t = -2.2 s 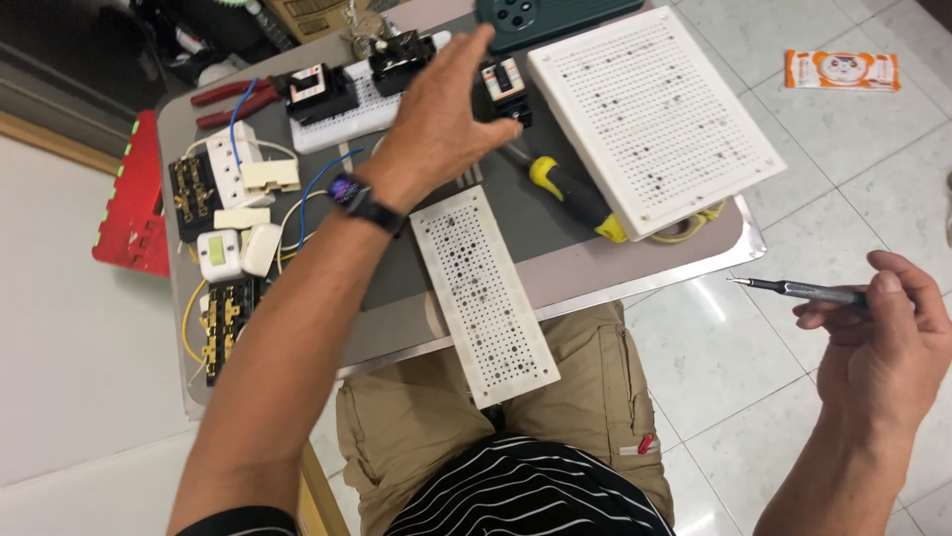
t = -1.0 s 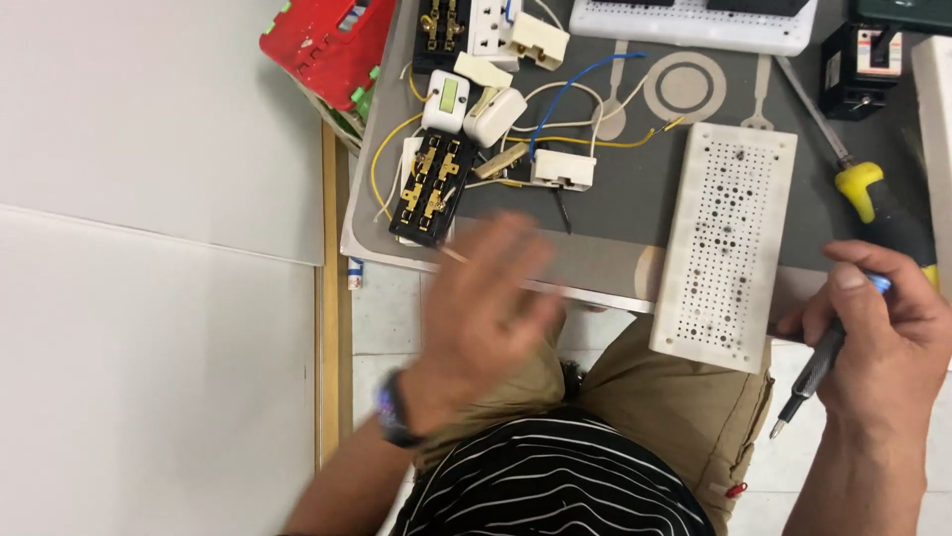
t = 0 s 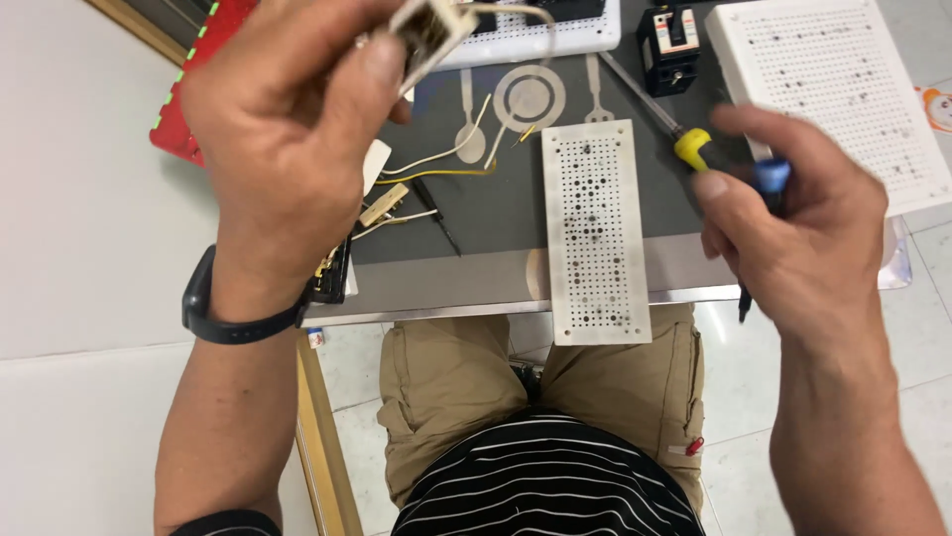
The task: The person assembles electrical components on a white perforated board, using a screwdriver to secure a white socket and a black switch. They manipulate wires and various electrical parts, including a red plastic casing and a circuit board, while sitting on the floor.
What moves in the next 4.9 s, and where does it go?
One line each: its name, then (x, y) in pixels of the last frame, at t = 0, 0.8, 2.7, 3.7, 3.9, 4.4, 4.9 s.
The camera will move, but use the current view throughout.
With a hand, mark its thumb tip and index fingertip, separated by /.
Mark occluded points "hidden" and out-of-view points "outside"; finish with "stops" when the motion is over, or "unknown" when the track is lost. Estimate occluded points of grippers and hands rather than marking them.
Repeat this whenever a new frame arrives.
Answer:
narrow white perforated board: (597, 231) (597, 231) (597, 231) (597, 231) (599, 228) (622, 241) (646, 263)
white socket with blue and white wires: (425, 36) (528, 197) (644, 33) (735, 152) (719, 135) (689, 38) (793, 64)
dark screwdriver with blue cap: (757, 238) (710, 275) (655, 164) (675, 359) (656, 385) (682, 404) (716, 430)
left hand: (388, 46)/(410, 12) (533, 163)/(549, 148) (709, 17)/(684, 17) (814, 148)/(799, 142) (795, 123)/(787, 122) outside/(674, 29) (859, 24)/(796, 35)
right hand: (695, 174)/(708, 120) (679, 274)/(679, 275) (638, 154)/(636, 155) (623, 339)/(621, 354) (615, 329)/(594, 329) (646, 366)/(623, 344) (676, 412)/(645, 395)

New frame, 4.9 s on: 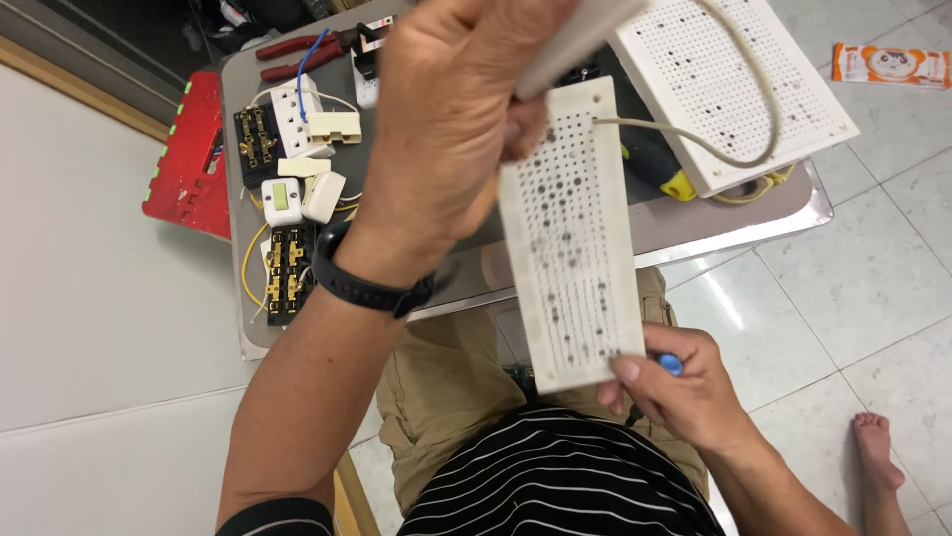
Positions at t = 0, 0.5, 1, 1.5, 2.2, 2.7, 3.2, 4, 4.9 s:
narrow white perforated board: (570, 235) (558, 263) (484, 336) (530, 418) (523, 410) (507, 411) (530, 417) (533, 422) (558, 414)
white socket with blue and white wires: (577, 42) (471, 131) (413, 135) (447, 267) (453, 263) (438, 284) (457, 294) (512, 307) (522, 293)
dark screwdriver with blue cap: (659, 375) (663, 397) (616, 433) (589, 359) (635, 348) (652, 336) (610, 334) (633, 373) (636, 340)
left hand: (545, 5)/(556, 20) (502, 138)/(495, 97) (405, 122)/(414, 117) (456, 257)/(454, 242) (473, 255)/(462, 235) (455, 286)/(450, 256) (477, 293)/(468, 266) (508, 349)/(511, 276) (525, 310)/(523, 282)
right hand: (621, 365)/(595, 357) (610, 402)/(596, 401) (583, 432)/(539, 434) (528, 366)/(535, 313) (541, 316)/(549, 302) (590, 333)/(588, 307) (552, 326)/(559, 309) (605, 391)/(565, 321) (581, 335)/(557, 303)

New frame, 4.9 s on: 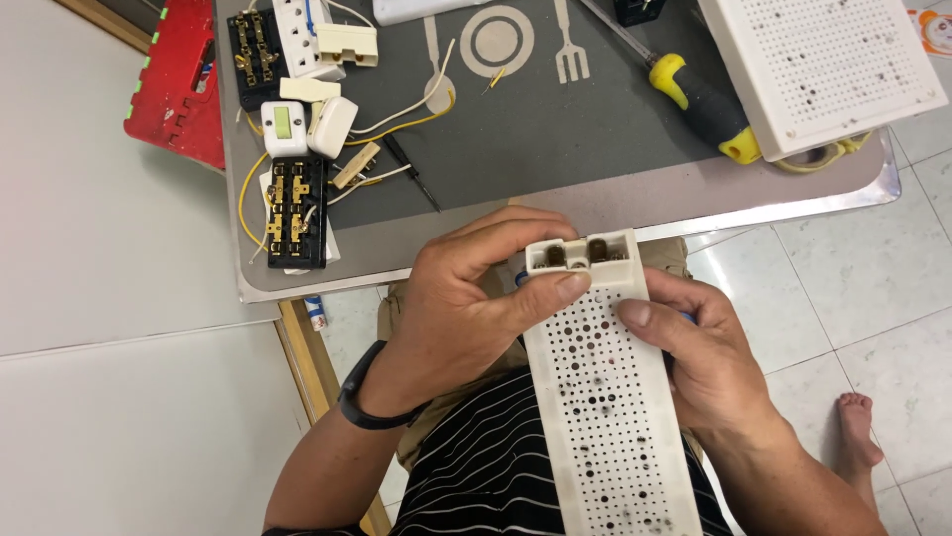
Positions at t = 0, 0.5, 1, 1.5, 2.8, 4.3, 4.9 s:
narrow white perforated board: (607, 399) (612, 408) (624, 410) (617, 407) (614, 405) (565, 272) (561, 269)
white socket with blue and white wires: (580, 261) (593, 272) (622, 286) (604, 276) (599, 291) (556, 173) (553, 175)
dark screwdriver with blue cap: (684, 319) hidden hidden hidden hidden (657, 297) (689, 148)
left hand: (584, 281)/(580, 247) (596, 301)/(597, 256) (619, 310)/(617, 261) (595, 307)/(604, 252) (589, 315)/(594, 267) (550, 189)/(558, 156) (548, 196)/(550, 155)
right hand: (622, 308)/(595, 270) (622, 312)/(618, 284) (588, 310)/(595, 256) (634, 335)/(639, 290) (591, 316)/(593, 296) (583, 284)/(593, 241) (830, 18)/outside

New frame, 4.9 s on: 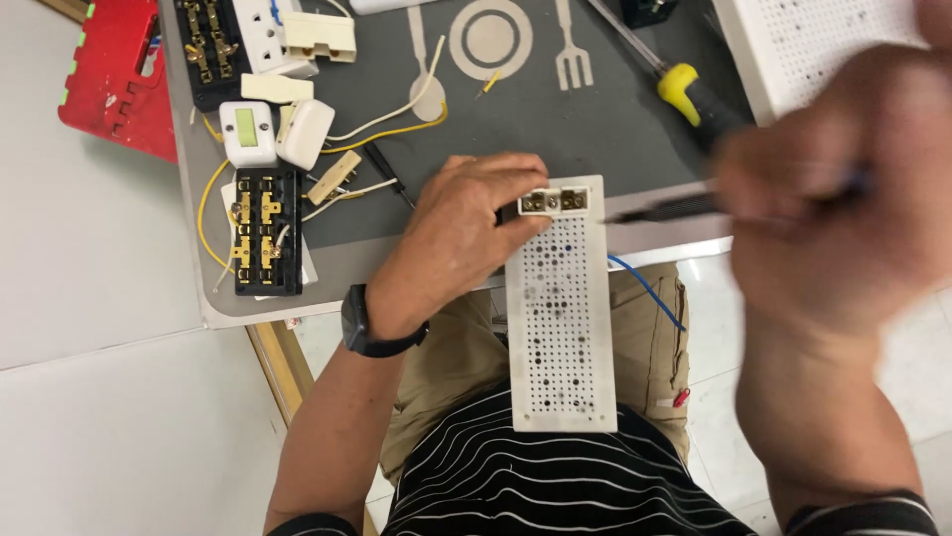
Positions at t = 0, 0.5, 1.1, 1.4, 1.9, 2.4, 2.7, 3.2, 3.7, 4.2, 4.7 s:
narrow white perforated board: (561, 304) (551, 300) (551, 304) (550, 304) (551, 306) (552, 306) (551, 310) (553, 305) (552, 300) (561, 314) (574, 319)
white socket with blue and white wires: (553, 201) (548, 201) (544, 201) (544, 200) (545, 201) (546, 201) (542, 204) (530, 206) (546, 200) hidden hidden
dark screwdriver with blue cap: (721, 204) (628, 162) (541, 185) (547, 186) (581, 169) (558, 181) (565, 172) (572, 170) (579, 169) hidden hidden
left hand: (548, 225)/(550, 178) (540, 224)/(541, 187) (537, 218)/(539, 190) (532, 216)/(531, 205) (535, 217)/(546, 192) (537, 220)/(538, 191) (534, 215)/(504, 212) (520, 205)/(515, 215) (521, 210)/(497, 218) (534, 209)/(510, 221) (523, 210)/(495, 226)
right hand: (907, 79)/(893, 16) (668, 63)/(642, 34) (540, 135)/(522, 92) (571, 157)/(532, 130) (530, 168)/(542, 132) (565, 168)/(509, 143) (570, 175)/(512, 119) (520, 162)/(509, 149) (594, 166)/(585, 137) (621, 165)/(607, 172) (619, 156)/(622, 171)

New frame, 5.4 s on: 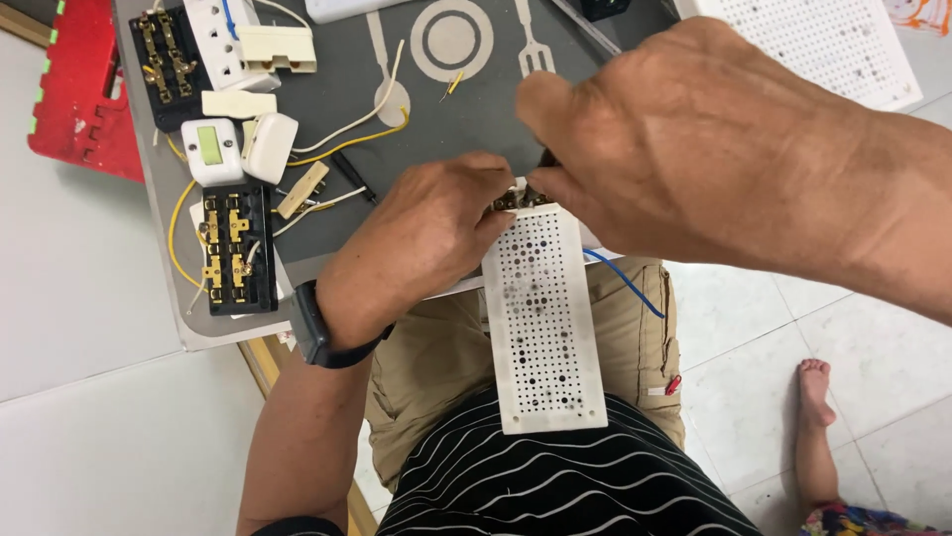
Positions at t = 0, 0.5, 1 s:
left hand: (500, 212)/(467, 219) (497, 230)/(507, 169) (505, 218)/(507, 178)
right hand: (537, 168)/(593, 127) (555, 174)/(603, 128) (529, 172)/(596, 125)

